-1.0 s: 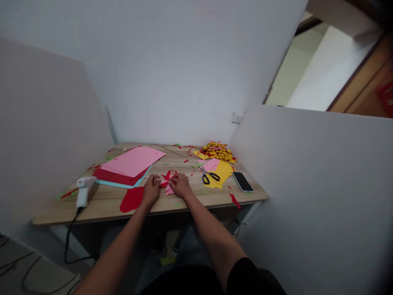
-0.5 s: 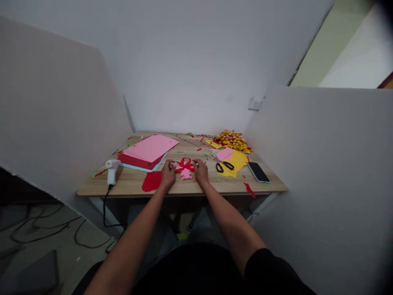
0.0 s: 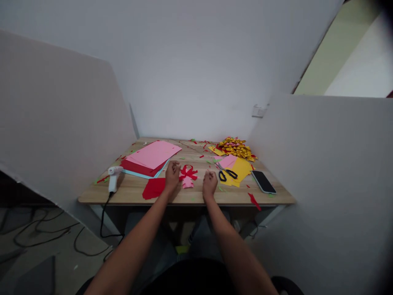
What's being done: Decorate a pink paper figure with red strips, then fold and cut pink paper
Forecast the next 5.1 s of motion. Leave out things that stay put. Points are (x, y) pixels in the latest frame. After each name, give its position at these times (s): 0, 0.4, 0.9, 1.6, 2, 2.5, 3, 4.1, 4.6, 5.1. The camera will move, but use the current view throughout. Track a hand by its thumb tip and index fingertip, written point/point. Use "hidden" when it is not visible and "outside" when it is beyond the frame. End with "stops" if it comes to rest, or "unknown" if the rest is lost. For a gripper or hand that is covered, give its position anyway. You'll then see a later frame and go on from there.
right hand: (204, 170)/(205, 168) (199, 175)/(195, 169) (198, 194)/(200, 176) (202, 200)/(205, 186) (212, 184)/(206, 187) (214, 178)/(212, 166) (213, 179)/(208, 175) (215, 172)/(214, 179) (202, 182)/(200, 184) (211, 177)/(211, 179)

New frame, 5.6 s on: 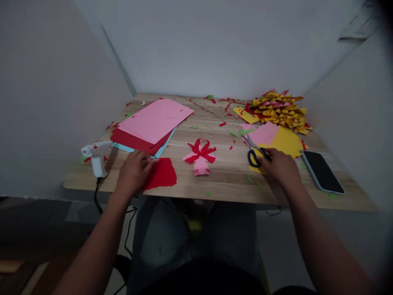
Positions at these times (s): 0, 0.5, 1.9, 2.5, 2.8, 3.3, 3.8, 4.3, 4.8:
black-handled scissors: (256, 150) (263, 146) (187, 253) (178, 243) (182, 239) (180, 241) (182, 227) (175, 224) (171, 229)
red paper piece: (161, 173) (162, 172) (173, 184) (170, 185) (172, 184) (174, 183) (175, 184) (172, 186) (170, 185)
left hand: (155, 160)/(150, 161) (158, 162)/(159, 159) (175, 196)/(177, 194) (174, 199)/(177, 198) (176, 201)/(179, 199) (174, 200)/(177, 200) (172, 201)/(177, 201) (169, 200)/(174, 200) (161, 194)/(167, 192)
right hand: (256, 158)/(264, 152) (259, 149)/(260, 146) (185, 253)/(186, 236) (174, 245)/(180, 230) (173, 236)/(182, 223) (173, 235)/(182, 227) (173, 219)/(182, 215) (167, 215)/(178, 211) (164, 217)/(176, 210)

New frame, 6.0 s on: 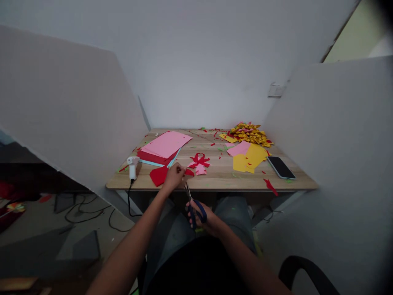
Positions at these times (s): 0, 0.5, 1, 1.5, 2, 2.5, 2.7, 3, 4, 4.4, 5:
black-handled scissors: (192, 205) (186, 209) (188, 207) (194, 204) (230, 169) (232, 164) stops
red paper strip: (189, 172) (180, 179) (177, 187) (173, 185) (189, 170) (201, 165) (201, 165) (202, 164) (199, 169) (200, 174) (216, 175)
left hand: (187, 168)/(185, 167) (174, 177)/(174, 176) (169, 180)/(169, 180) (169, 179)/(168, 180) (189, 169)/(183, 166) (199, 161)/(197, 161) (197, 161)/(195, 163) (198, 160)/(195, 162) (193, 173)/(195, 172) (187, 179)/(188, 173) (186, 173)/(186, 175)
right hand: (191, 200)/(188, 207) (180, 205)/(181, 207) (180, 202)/(181, 205) (185, 203)/(190, 204) (231, 173)/(232, 168) (206, 170)/(200, 166) (206, 167)/(205, 170) (207, 172)/(204, 167) (200, 177)/(199, 168) (204, 175)/(203, 176) (218, 175)/(218, 176)

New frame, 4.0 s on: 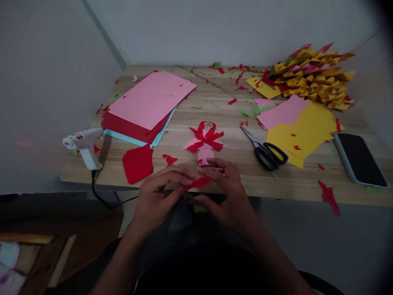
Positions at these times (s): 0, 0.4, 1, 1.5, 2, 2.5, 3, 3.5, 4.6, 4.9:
black-handled scissors: (263, 150) (263, 150) (263, 150) (263, 150) (262, 148) (297, 190) (302, 225) (285, 228) (291, 234) (288, 234)
red paper strip: (199, 183) (202, 190) (231, 175) (238, 170) (240, 170) (250, 175) (249, 178) (254, 176) (265, 187) (264, 182)
left hand: (187, 184)/(190, 185) (176, 193)/(175, 186) (173, 185)/(170, 192) (176, 182)/(176, 196) (245, 195)/(248, 179) (251, 203)/(262, 190) (232, 185)/(232, 185) (253, 199)/(261, 188) (249, 185)/(250, 185) (248, 185)/(253, 184)
right hand: (201, 191)/(200, 174) (210, 189)/(207, 192) (235, 178)/(234, 174) (253, 172)/(253, 166) (265, 158)/(268, 148) (303, 203)/(289, 188) (306, 238)/(290, 221) (280, 231)/(276, 226) (287, 239)/(282, 229) (286, 250)/(279, 226)

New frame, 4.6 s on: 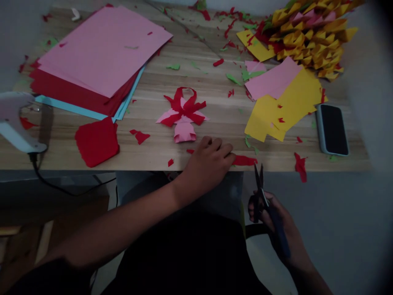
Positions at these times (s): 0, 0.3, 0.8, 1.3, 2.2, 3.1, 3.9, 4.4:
black-handled scissors: (263, 202) (260, 202) (240, 209) (249, 211) (244, 201) (243, 201) (245, 204) (244, 204)
red paper strip: (244, 161) (243, 156) (232, 150) (229, 155) (230, 152) (230, 153) (227, 152) (226, 162)
left hand: (229, 160)/(230, 160) (228, 160)/(232, 158) (230, 170)/(233, 164) (231, 169)/(230, 168) (227, 167)/(232, 170) (225, 166)/(231, 170) (226, 165)/(232, 164) (223, 157)/(228, 151)
right hand: (259, 206)/(255, 197) (256, 215)/(253, 194) (232, 214)/(231, 201) (244, 219)/(241, 204) (233, 207)/(231, 197) (232, 207)/(229, 197) (234, 207)/(232, 200) (233, 209)/(232, 200)

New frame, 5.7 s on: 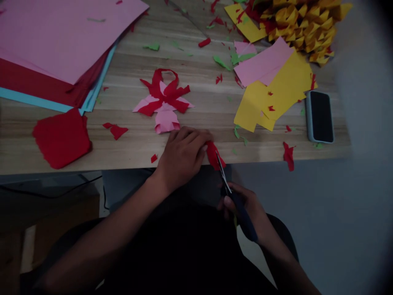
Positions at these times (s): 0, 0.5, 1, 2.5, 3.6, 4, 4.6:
black-handled scissors: (230, 193) (228, 193) (228, 194) (228, 193) (221, 184) (218, 182) (218, 182)
red paper strip: (214, 155) (214, 155) (214, 156) (213, 156) (212, 151) (211, 154) (214, 140)
left hand: (205, 147)/(212, 142) (206, 151)/(211, 145) (204, 148)/(212, 145) (205, 150)/(214, 148) (207, 149)/(213, 133) (204, 151)/(210, 137) (201, 150)/(210, 131)
right hand: (220, 197)/(217, 190) (218, 198)/(217, 190) (216, 199)/(216, 191) (215, 201)/(219, 191) (209, 190)/(212, 183) (206, 188)/(208, 181) (207, 186)/(208, 181)

